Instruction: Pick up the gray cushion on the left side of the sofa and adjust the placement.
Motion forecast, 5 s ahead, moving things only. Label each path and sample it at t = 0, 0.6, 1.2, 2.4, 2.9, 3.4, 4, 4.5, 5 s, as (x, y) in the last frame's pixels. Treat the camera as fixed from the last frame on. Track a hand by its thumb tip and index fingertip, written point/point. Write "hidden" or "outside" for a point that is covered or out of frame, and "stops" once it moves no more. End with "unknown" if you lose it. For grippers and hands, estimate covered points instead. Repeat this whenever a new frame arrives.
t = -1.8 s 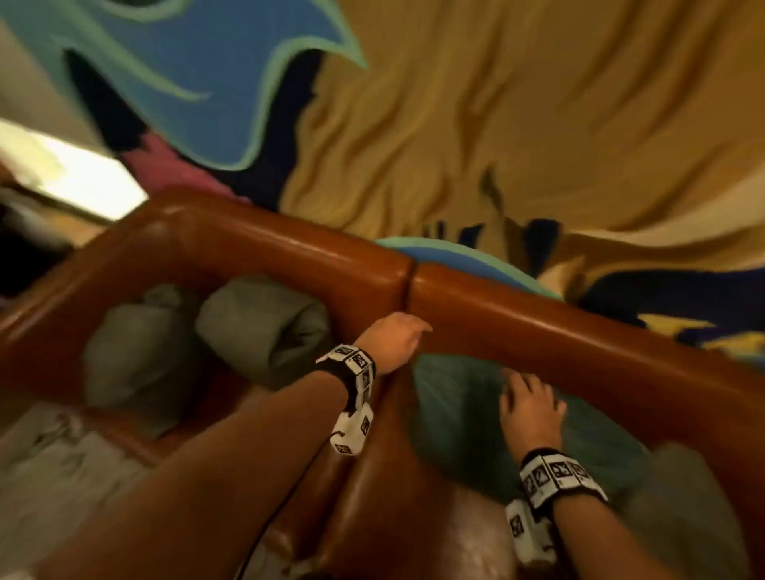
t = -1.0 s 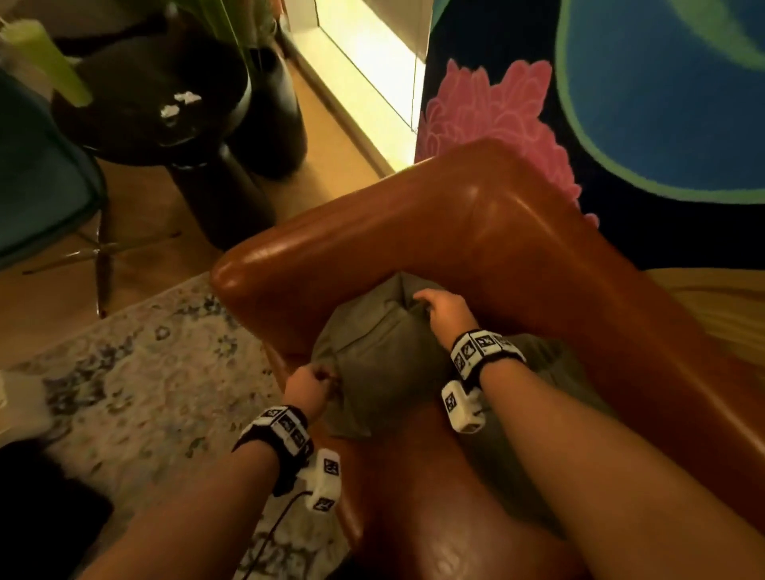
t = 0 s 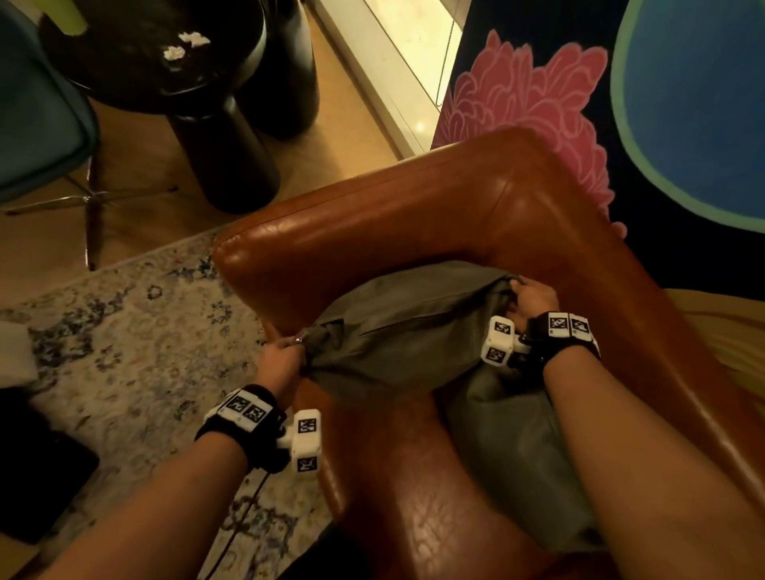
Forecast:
gray cushion: (406, 329) (398, 327) (405, 324) (404, 312) (408, 321) (395, 317) (417, 328) (395, 328) (425, 305)
left hand: (302, 367)/(317, 353) (275, 318)/(281, 338) (290, 302)/(284, 319) (344, 317)/(347, 317) (326, 329)/(322, 334) (310, 309)/(301, 335) (343, 348)/(307, 324) (290, 341)/(273, 362) (368, 281)/(358, 299)
right hand: (509, 287)/(507, 277) (500, 273)/(503, 268) (522, 258)/(523, 273) (425, 233)/(433, 235) (505, 258)/(534, 257) (513, 256)/(514, 259) (503, 273)/(513, 268) (496, 272)/(509, 267) (368, 318)/(378, 271)

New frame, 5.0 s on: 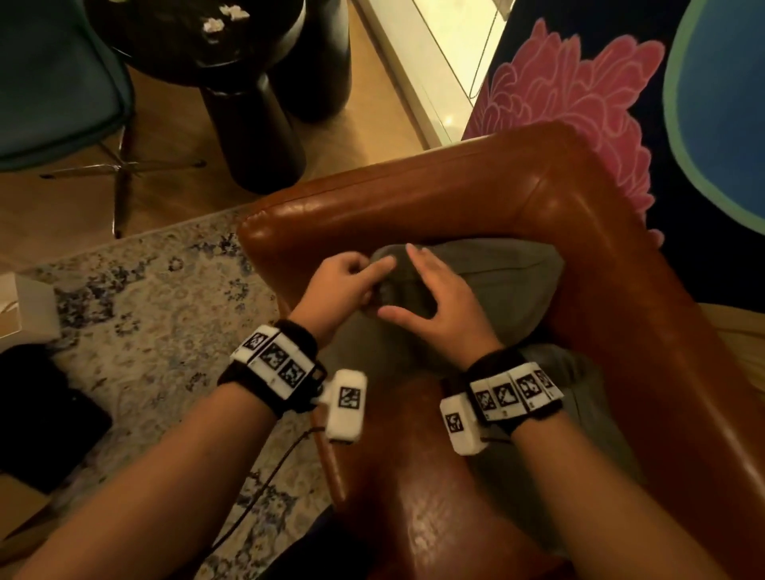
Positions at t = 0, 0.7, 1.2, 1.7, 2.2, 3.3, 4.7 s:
gray cushion: (448, 293) (414, 302) (413, 327) (416, 328) (420, 335) (426, 302) (444, 308)
left hand: (394, 262)/(382, 280) (310, 329)/(308, 340) (314, 330)/(314, 337) (335, 287)/(331, 288) (390, 289)/(381, 293) (393, 266)/(375, 259) (352, 339)/(359, 339)
right hand: (390, 299)/(404, 254) (422, 272)/(428, 260) (521, 296)/(538, 289) (533, 343)/(531, 336) (471, 406)/(464, 400) (546, 330)/(547, 333) (571, 262)/(581, 263)

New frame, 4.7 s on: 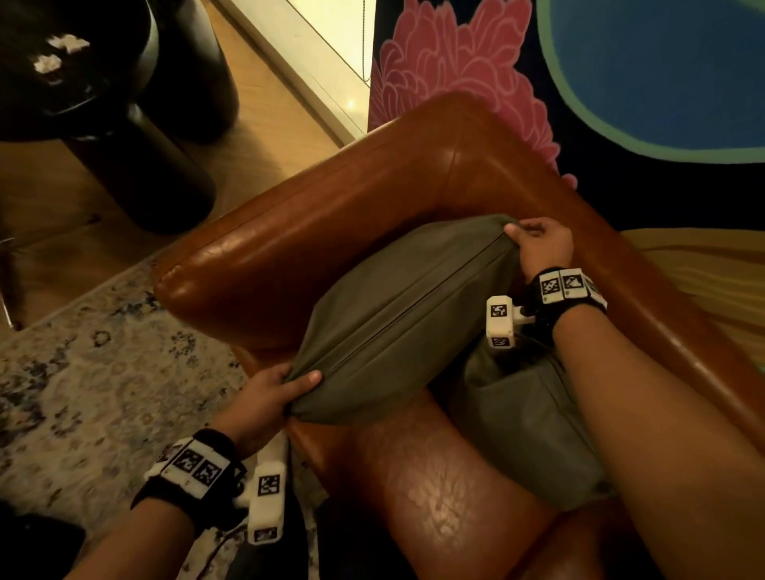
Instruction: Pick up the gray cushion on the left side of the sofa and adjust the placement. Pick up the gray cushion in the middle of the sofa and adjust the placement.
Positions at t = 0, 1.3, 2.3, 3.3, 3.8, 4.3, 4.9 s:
gray cushion: (400, 317) (384, 316) (460, 323) stops
gray cushion: (528, 419) (528, 419) (590, 451) (529, 421) (543, 436) (538, 421) (584, 448)
left hand: (318, 375)/(326, 370) (283, 351)/(281, 363) (557, 421)/(549, 408) (488, 359)/(486, 347) (509, 358)/(507, 362) (528, 327)/(502, 317) (522, 340)/(488, 328)
right hand: (505, 228)/(514, 226) (492, 230)/(500, 232) (636, 478)/(638, 488) (582, 479)/(583, 480) (579, 498)/(566, 498) (574, 483)/(562, 481) (693, 523)/(688, 524)

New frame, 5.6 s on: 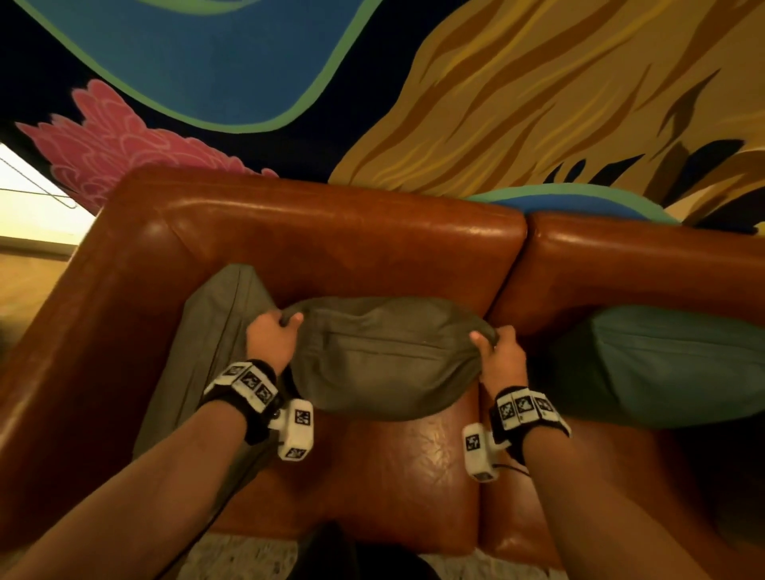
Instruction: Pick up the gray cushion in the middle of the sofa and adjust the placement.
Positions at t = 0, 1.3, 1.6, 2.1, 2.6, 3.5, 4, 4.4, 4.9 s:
gray cushion: (385, 356) (412, 336) (374, 347) (386, 337) (409, 345) (394, 345) (425, 331) (421, 338) (411, 337)
left hand: (296, 312)/(286, 324) (293, 288)/(302, 321) (287, 316)/(274, 332) (291, 282)/(275, 305) (454, 318)/(456, 310) (298, 316)/(290, 310) (323, 332)/(326, 339) (314, 348)/(308, 361) (286, 293)/(306, 318)
right hand: (481, 330)/(491, 341) (306, 317)/(317, 317) (384, 330)/(389, 305) (486, 304)/(496, 319) (478, 329)/(493, 319) (511, 336)/(523, 332) (436, 283)/(441, 275) (465, 296)/(465, 293) (312, 317)/(340, 283)

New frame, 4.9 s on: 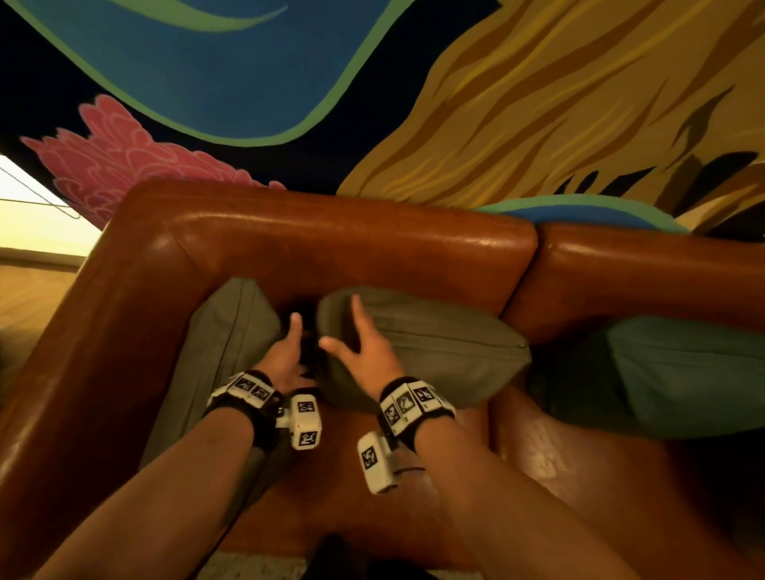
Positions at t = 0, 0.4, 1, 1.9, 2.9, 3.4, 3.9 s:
gray cushion: (218, 365) (218, 365) (218, 365) (218, 365) (160, 395) (182, 400) (207, 390)
gray cushion: (421, 349) (402, 350) (368, 347) (379, 360) stops
left hand: (299, 309)/(317, 333) (319, 313)/(321, 311) (271, 316)/(269, 312) (254, 309)/(252, 323) (149, 475)/(172, 498) (138, 480)/(140, 496) (214, 442)/(163, 431)
right hand: (327, 336)/(354, 299) (500, 349)/(503, 356) (460, 344)/(468, 348) (467, 305)/(487, 285) (247, 271)/(253, 262) (241, 273)/(243, 253) (190, 381)/(185, 332)

